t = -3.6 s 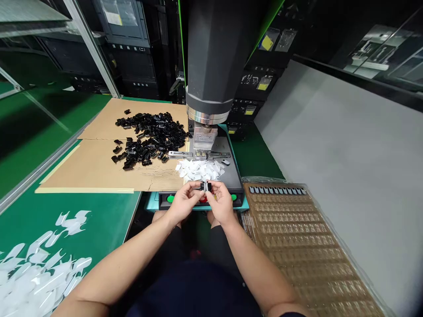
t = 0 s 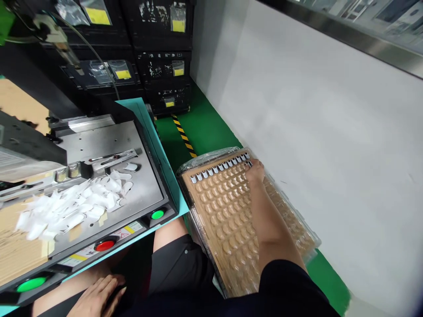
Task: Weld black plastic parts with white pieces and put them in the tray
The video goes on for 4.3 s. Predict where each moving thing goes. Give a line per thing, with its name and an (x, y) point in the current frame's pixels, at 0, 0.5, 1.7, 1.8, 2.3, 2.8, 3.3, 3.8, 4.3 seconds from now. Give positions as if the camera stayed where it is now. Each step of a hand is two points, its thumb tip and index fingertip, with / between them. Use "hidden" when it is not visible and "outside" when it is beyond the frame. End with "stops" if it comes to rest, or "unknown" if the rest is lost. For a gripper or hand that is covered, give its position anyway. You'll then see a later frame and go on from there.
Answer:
right hand: (249, 166)/(252, 161) (164, 179)/(159, 172) (134, 178)/(134, 177) (126, 176)/(124, 174) (72, 174)/(72, 164) (69, 181)/(63, 167) (14, 210)/outside outside outside

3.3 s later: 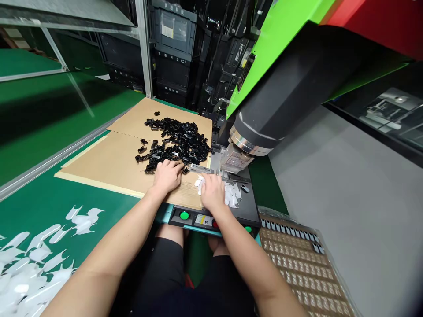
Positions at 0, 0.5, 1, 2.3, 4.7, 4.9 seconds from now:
black plastic part: hidden hidden (189, 171) (227, 177) stops
black plastic part: hidden (181, 171) (182, 173) (221, 176) stops
left hand: (181, 170)/(184, 165) (181, 174)/(182, 171) (181, 177)/(182, 175) (221, 177)/(221, 175) unknown
right hand: (204, 183)/(202, 173) (186, 175)/(185, 172) (192, 175)/(190, 171) (228, 179)/(226, 175) (245, 209)/(244, 204) (245, 208)/(244, 203)

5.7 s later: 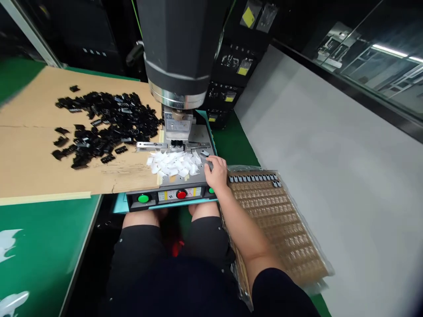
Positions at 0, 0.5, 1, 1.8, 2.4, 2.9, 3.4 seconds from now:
black plastic part: (180, 143) (182, 142) (186, 147) (184, 183) (187, 186) (188, 189) (191, 187)
black plastic part: (174, 143) (174, 142) (169, 148) (177, 183) (177, 186) (178, 188) (179, 190)
right hand: (207, 164)/(205, 159) (180, 146)/(184, 138) (186, 152)/(185, 146) (182, 189)/(184, 178) (190, 186)/(189, 178) (189, 187)/(190, 180) (190, 187)/(195, 185)

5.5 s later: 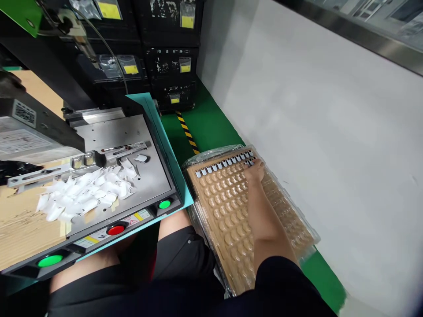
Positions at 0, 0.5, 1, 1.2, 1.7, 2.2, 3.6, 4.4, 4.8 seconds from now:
right hand: (248, 166)/(253, 162) (244, 167)/(245, 162) (238, 163)/(239, 159) (199, 159)/(199, 155) (132, 167)/(133, 161) (124, 162)/(131, 161) (92, 164)/(87, 162) (85, 170)/(78, 155) (49, 179)/(45, 167)

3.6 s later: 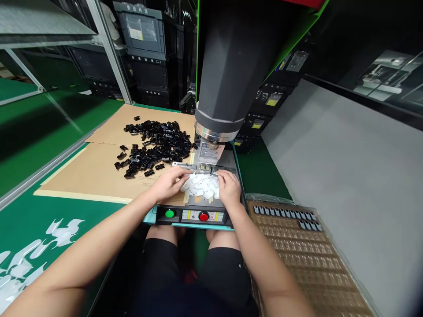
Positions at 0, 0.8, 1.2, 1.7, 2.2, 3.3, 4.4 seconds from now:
black plastic part: (159, 166) (159, 166) (159, 166) (162, 170) (164, 173) (208, 168) (207, 171)
black plastic part: (149, 173) (149, 173) (150, 173) (151, 173) (152, 173) (202, 167) (202, 171)
left hand: (188, 178)/(191, 174) (203, 174)/(207, 168) (157, 172)/(156, 167) (149, 171)/(149, 172) (151, 176)/(153, 174) (205, 172)/(204, 166) (190, 203)/(184, 178)
right hand: (220, 176)/(215, 173) (207, 176)/(205, 166) (195, 174)/(193, 167) (158, 167)/(158, 166) (168, 178)/(163, 176) (208, 173)/(208, 167) (217, 200)/(222, 183)

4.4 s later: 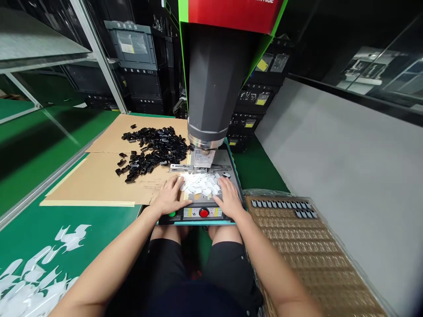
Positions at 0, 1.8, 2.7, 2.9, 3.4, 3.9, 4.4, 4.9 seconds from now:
black plastic part: (204, 170) (207, 165) (205, 196) (205, 196) (207, 195) (207, 200) stops
black plastic part: (199, 170) (198, 164) (198, 196) (198, 196) (195, 198) (197, 200) stops
left hand: (190, 201)/(182, 178) (200, 165)/(202, 164) (200, 203)/(197, 195) (200, 202)/(197, 195) (196, 198)/(195, 194) (195, 199)/(200, 193) stops
right hand: (215, 196)/(219, 180) (205, 165)/(206, 163) (203, 201)/(204, 192) (202, 201)/(204, 192) (208, 198)/(209, 188) (210, 198)/(207, 193) (207, 202)/(208, 195) (208, 201)/(213, 201)

